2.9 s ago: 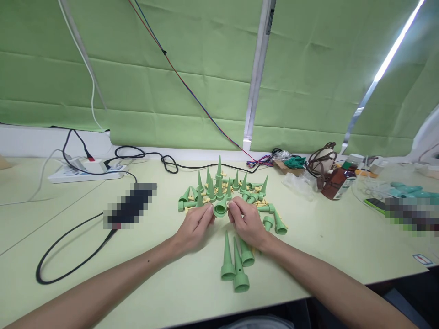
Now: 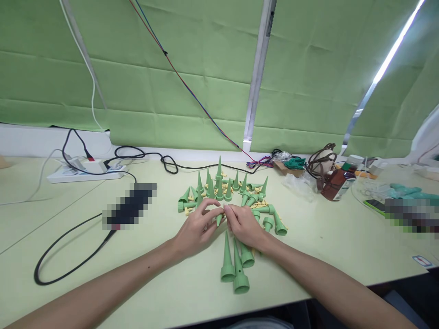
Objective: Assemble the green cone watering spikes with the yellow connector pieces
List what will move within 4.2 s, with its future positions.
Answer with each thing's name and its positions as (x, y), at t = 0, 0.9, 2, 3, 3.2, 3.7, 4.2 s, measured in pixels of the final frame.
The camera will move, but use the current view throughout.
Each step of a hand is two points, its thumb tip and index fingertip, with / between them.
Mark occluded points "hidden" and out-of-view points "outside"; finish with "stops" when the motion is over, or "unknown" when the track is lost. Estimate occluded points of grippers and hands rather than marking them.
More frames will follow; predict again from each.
left hand: (215, 220)/(225, 213) (214, 215)/(211, 229) (210, 222)/(224, 213) (211, 210)/(209, 229) (213, 210)/(211, 225) (217, 215)/(225, 207) (218, 219)/(224, 211)

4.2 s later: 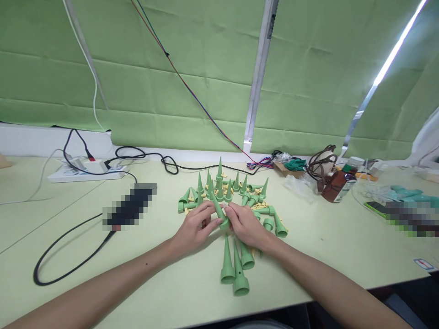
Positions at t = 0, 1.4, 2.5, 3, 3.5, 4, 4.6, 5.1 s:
left hand: (218, 219)/(225, 212) (218, 219)/(221, 212) (215, 220)/(215, 212) (217, 216)/(217, 223) (213, 210)/(223, 223) (219, 216)/(221, 223) (221, 219)/(216, 222) (221, 220)/(217, 220)

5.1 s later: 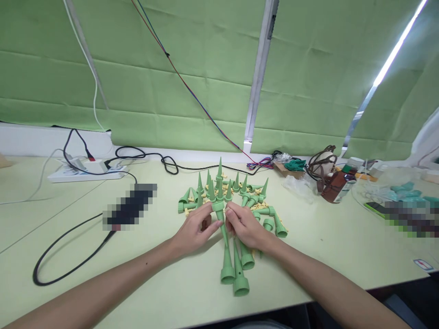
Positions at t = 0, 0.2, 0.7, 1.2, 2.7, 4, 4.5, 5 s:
left hand: (221, 220)/(217, 220) (220, 221)/(216, 222) (220, 222)/(220, 217) (221, 221)/(224, 214) (218, 220)/(218, 221) (213, 212)/(216, 226) (210, 207)/(216, 228) (210, 208)/(215, 227)

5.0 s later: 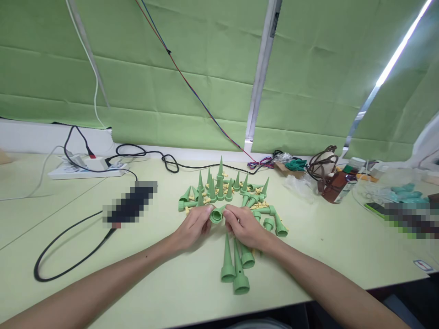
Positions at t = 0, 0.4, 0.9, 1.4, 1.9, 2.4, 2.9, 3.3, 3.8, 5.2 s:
left hand: (211, 206)/(216, 226) (210, 208)/(220, 217) (210, 209)/(218, 218) (211, 211)/(218, 218) (212, 210)/(210, 231) (211, 211)/(206, 232) (222, 222)/(216, 228) (221, 221)/(212, 230) (220, 222)/(212, 232) (213, 209)/(209, 228)

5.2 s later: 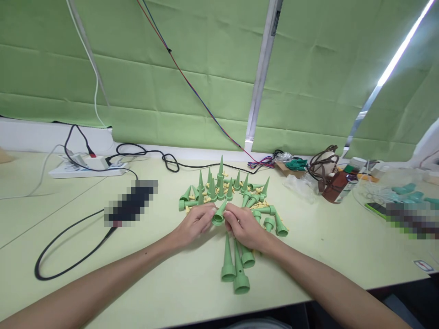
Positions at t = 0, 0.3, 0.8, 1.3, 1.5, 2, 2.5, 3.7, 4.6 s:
left hand: (214, 209)/(209, 227) (220, 218)/(220, 221) (223, 222)/(218, 222) (223, 222)/(215, 225) (221, 221)/(224, 218) (215, 217)/(224, 209) (218, 210)/(211, 228) (211, 220)/(225, 212) (219, 212)/(214, 224)
right hand: (224, 212)/(229, 224) (225, 211)/(230, 223) (225, 209)/(231, 221) (226, 206)/(234, 223) (225, 206)/(235, 227) (228, 202)/(231, 227) (228, 203)/(233, 225) (227, 205)/(235, 232) (223, 211)/(230, 226)

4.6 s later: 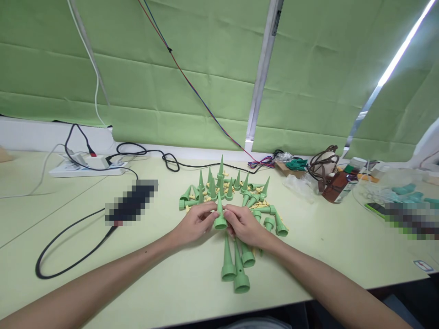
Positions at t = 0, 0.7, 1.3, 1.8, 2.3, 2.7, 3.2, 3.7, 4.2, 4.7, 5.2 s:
green cone watering spike: (220, 215) (220, 215) (218, 209) (220, 209) (220, 211) (220, 211) (220, 211) (219, 211) (213, 219) (211, 228) (214, 226)
yellow connector piece: hidden hidden (224, 218) (222, 220) (223, 222) (222, 224) (221, 225) (221, 221) (220, 217) (220, 226) (222, 227)
left hand: (219, 212)/(214, 224) (222, 220)/(211, 229) (220, 209)/(219, 219) (223, 212)/(221, 225) (222, 212)/(219, 226) (221, 210)/(217, 227) (223, 210)/(219, 227) (223, 209)/(224, 219) (219, 206)/(216, 209) stops
right hand: (223, 210)/(231, 225) (223, 209)/(234, 225) (218, 219)/(232, 227) (218, 224)/(231, 230) (221, 225)/(230, 232) (222, 226)/(230, 233) (220, 227)/(229, 233) (215, 228)/(231, 235) (223, 208)/(237, 224) (222, 209)/(237, 224) (242, 187)/(242, 192)

